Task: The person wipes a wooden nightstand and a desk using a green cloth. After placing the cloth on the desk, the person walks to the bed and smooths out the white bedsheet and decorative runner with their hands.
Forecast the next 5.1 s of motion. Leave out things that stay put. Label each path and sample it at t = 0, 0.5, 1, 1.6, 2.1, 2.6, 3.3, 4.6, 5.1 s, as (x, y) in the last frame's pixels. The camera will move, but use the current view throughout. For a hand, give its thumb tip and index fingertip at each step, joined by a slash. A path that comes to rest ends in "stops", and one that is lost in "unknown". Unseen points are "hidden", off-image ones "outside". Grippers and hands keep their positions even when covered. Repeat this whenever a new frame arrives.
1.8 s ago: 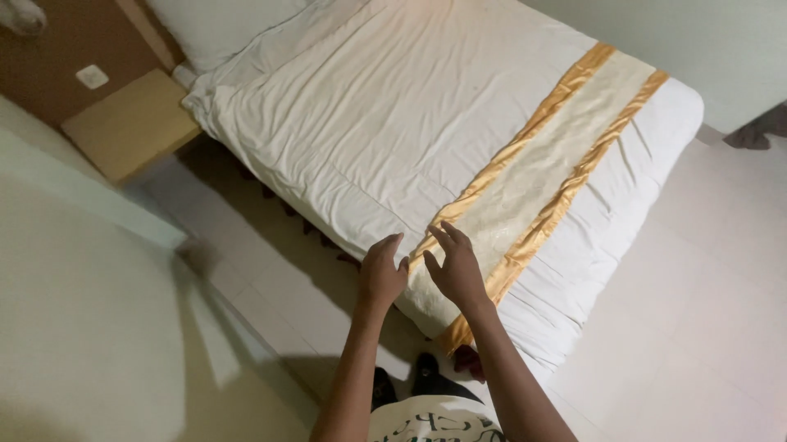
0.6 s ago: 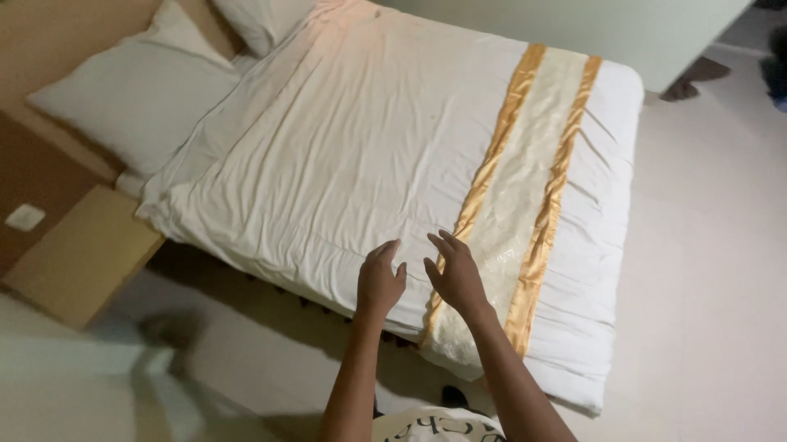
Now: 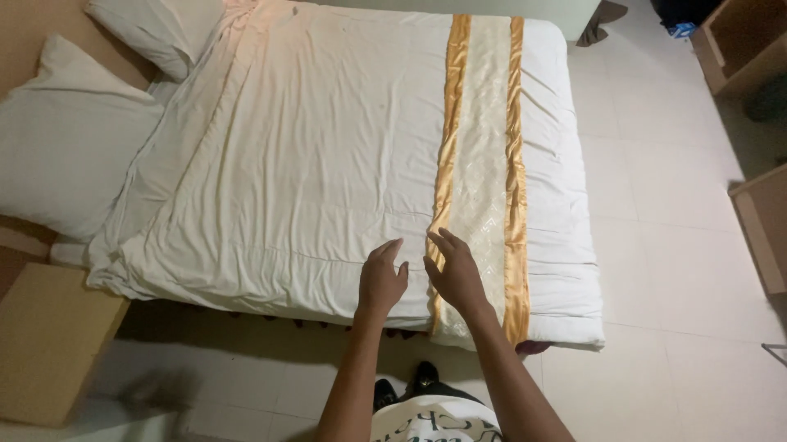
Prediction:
left hand: (406, 264)/(399, 240) (390, 256)/(382, 233) (363, 242)/(358, 220) (311, 241)/(307, 220) (337, 230)/(335, 207) (366, 250)/(369, 228) (377, 253)/(376, 234) stops
right hand: (426, 260)/(430, 232) (410, 248)/(412, 223) (382, 232)/(388, 208) (332, 234)/(339, 210) (358, 225)/(368, 201) (390, 254)/(405, 231) (402, 254)/(411, 234) (399, 247)/(402, 239) (394, 253)/(399, 244)

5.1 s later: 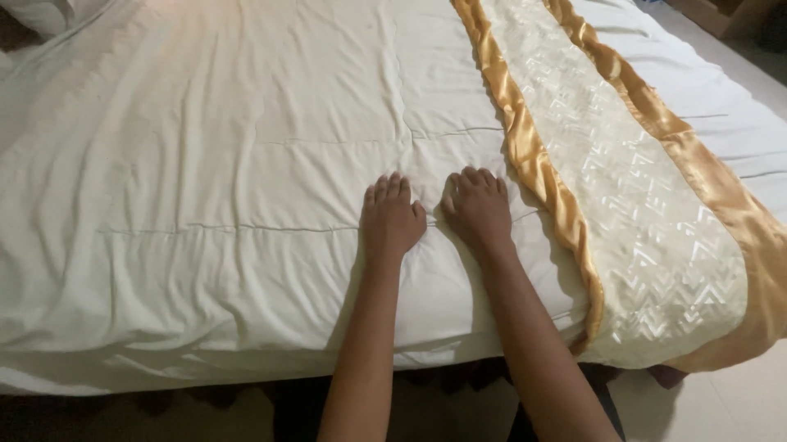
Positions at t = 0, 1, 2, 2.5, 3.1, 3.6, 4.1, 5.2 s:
left hand: (415, 202)/(402, 177) (414, 200)/(417, 184) (420, 194)/(400, 167) (400, 181)/(389, 161) (427, 200)/(417, 172) (428, 204)/(415, 175) (423, 215)/(410, 182) (449, 219)/(441, 184)
right hand: (450, 197)/(454, 181) (444, 203)/(452, 180) (443, 185)/(455, 180) (463, 175)/(470, 147) (465, 188)/(471, 166) (448, 198)/(460, 173) (426, 221)/(451, 178) (459, 215)/(468, 181)

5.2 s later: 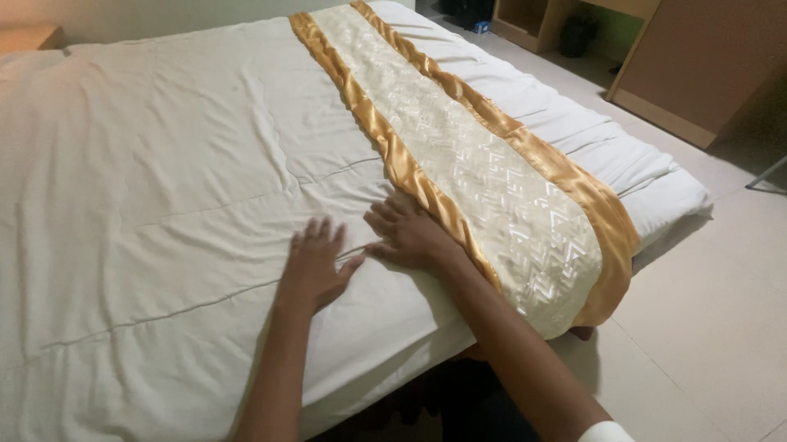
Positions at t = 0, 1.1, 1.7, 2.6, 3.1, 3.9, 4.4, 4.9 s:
left hand: (359, 256)/(342, 224) (354, 259)/(345, 234) (349, 255)/(329, 233) (279, 272)/(270, 253) (218, 299)/(206, 271) (182, 307)/(147, 284) (153, 316)/(153, 295) (105, 351)/(90, 329)
right hand: (367, 250)/(367, 214) (381, 251)/(378, 226) (348, 267)/(349, 229) (305, 281)/(308, 247) (253, 289)/(248, 261) (198, 316)/(205, 277) (208, 304)/(207, 292) (144, 365)/(159, 301)

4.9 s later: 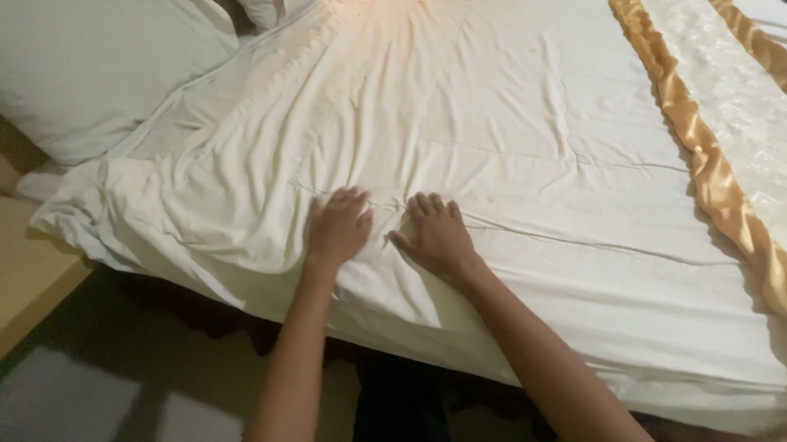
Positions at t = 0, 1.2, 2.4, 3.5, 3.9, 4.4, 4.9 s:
left hand: (370, 212)/(365, 193) (310, 195)/(271, 173) (246, 195)/(237, 185) (246, 210)/(240, 198) (245, 207)/(236, 196) (364, 211)/(357, 186) (360, 211)/(361, 193)
right hand: (391, 235)/(414, 197) (325, 213)/(352, 172) (297, 206)/(298, 190) (300, 228)/(296, 209) (306, 230)/(330, 187) (386, 208)/(395, 186) (393, 217)/(394, 196)

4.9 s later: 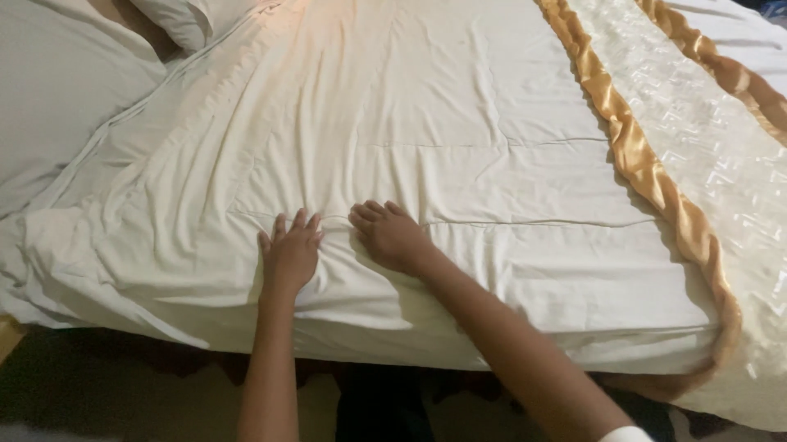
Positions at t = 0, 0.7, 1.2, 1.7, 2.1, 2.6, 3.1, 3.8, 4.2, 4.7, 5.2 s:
left hand: (321, 232)/(319, 214) (376, 235)/(375, 218) (414, 242)/(394, 205) (420, 237)/(421, 214) (438, 232)/(424, 203) (459, 236)/(456, 214) (460, 237)/(448, 209) (483, 240)/(483, 223) (512, 253)/(496, 216) (494, 245)/(498, 224) (547, 253)/(533, 209)
right hand: (356, 235)/(353, 213) (392, 236)/(389, 225) (418, 237)/(426, 207) (435, 229)/(430, 213) (447, 238)/(447, 210) (471, 224)/(471, 213) (475, 234)/(473, 210) (506, 233)/(504, 218) (535, 223)/(540, 208) (533, 235)/(533, 222) (564, 231)/(574, 211)

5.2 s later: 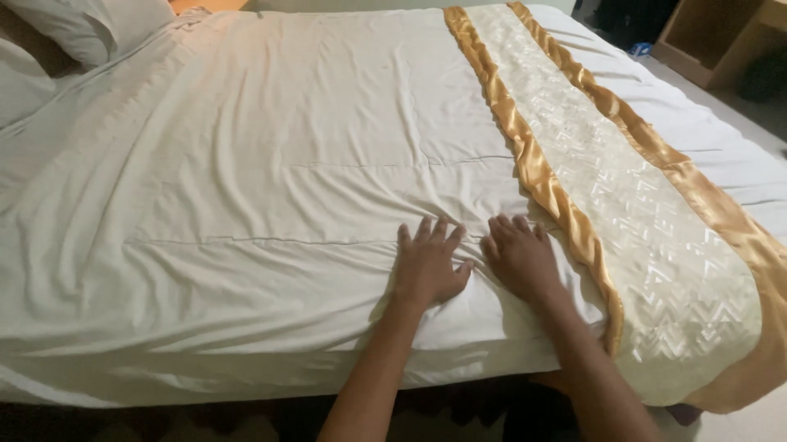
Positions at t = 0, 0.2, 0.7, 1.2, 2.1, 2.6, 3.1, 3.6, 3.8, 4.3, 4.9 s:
gold-edged cream bed runner: (588, 160) (588, 160) (588, 160) (588, 160) (588, 160) (588, 160) (588, 160) (588, 160) (588, 160) (596, 177) (600, 171)
left hand: (471, 263)/(458, 223) (466, 260)/(457, 231) (467, 255)/(468, 236) (486, 268)/(480, 238) (509, 248)/(491, 216) (506, 255)/(498, 229) (504, 255)/(497, 230) (512, 257)/(500, 231) (508, 262)/(503, 239) (570, 271)/(566, 226) (591, 259)/(575, 228)
right hand: (486, 242)/(494, 223) (486, 251)/(491, 228) (497, 240)/(493, 227) (507, 246)/(519, 225) (516, 238)/(531, 210) (524, 254)/(529, 227) (528, 255)/(526, 235) (539, 260)/(537, 235) (545, 260)/(538, 241) (595, 254)/(587, 228) (612, 240)/(604, 213)

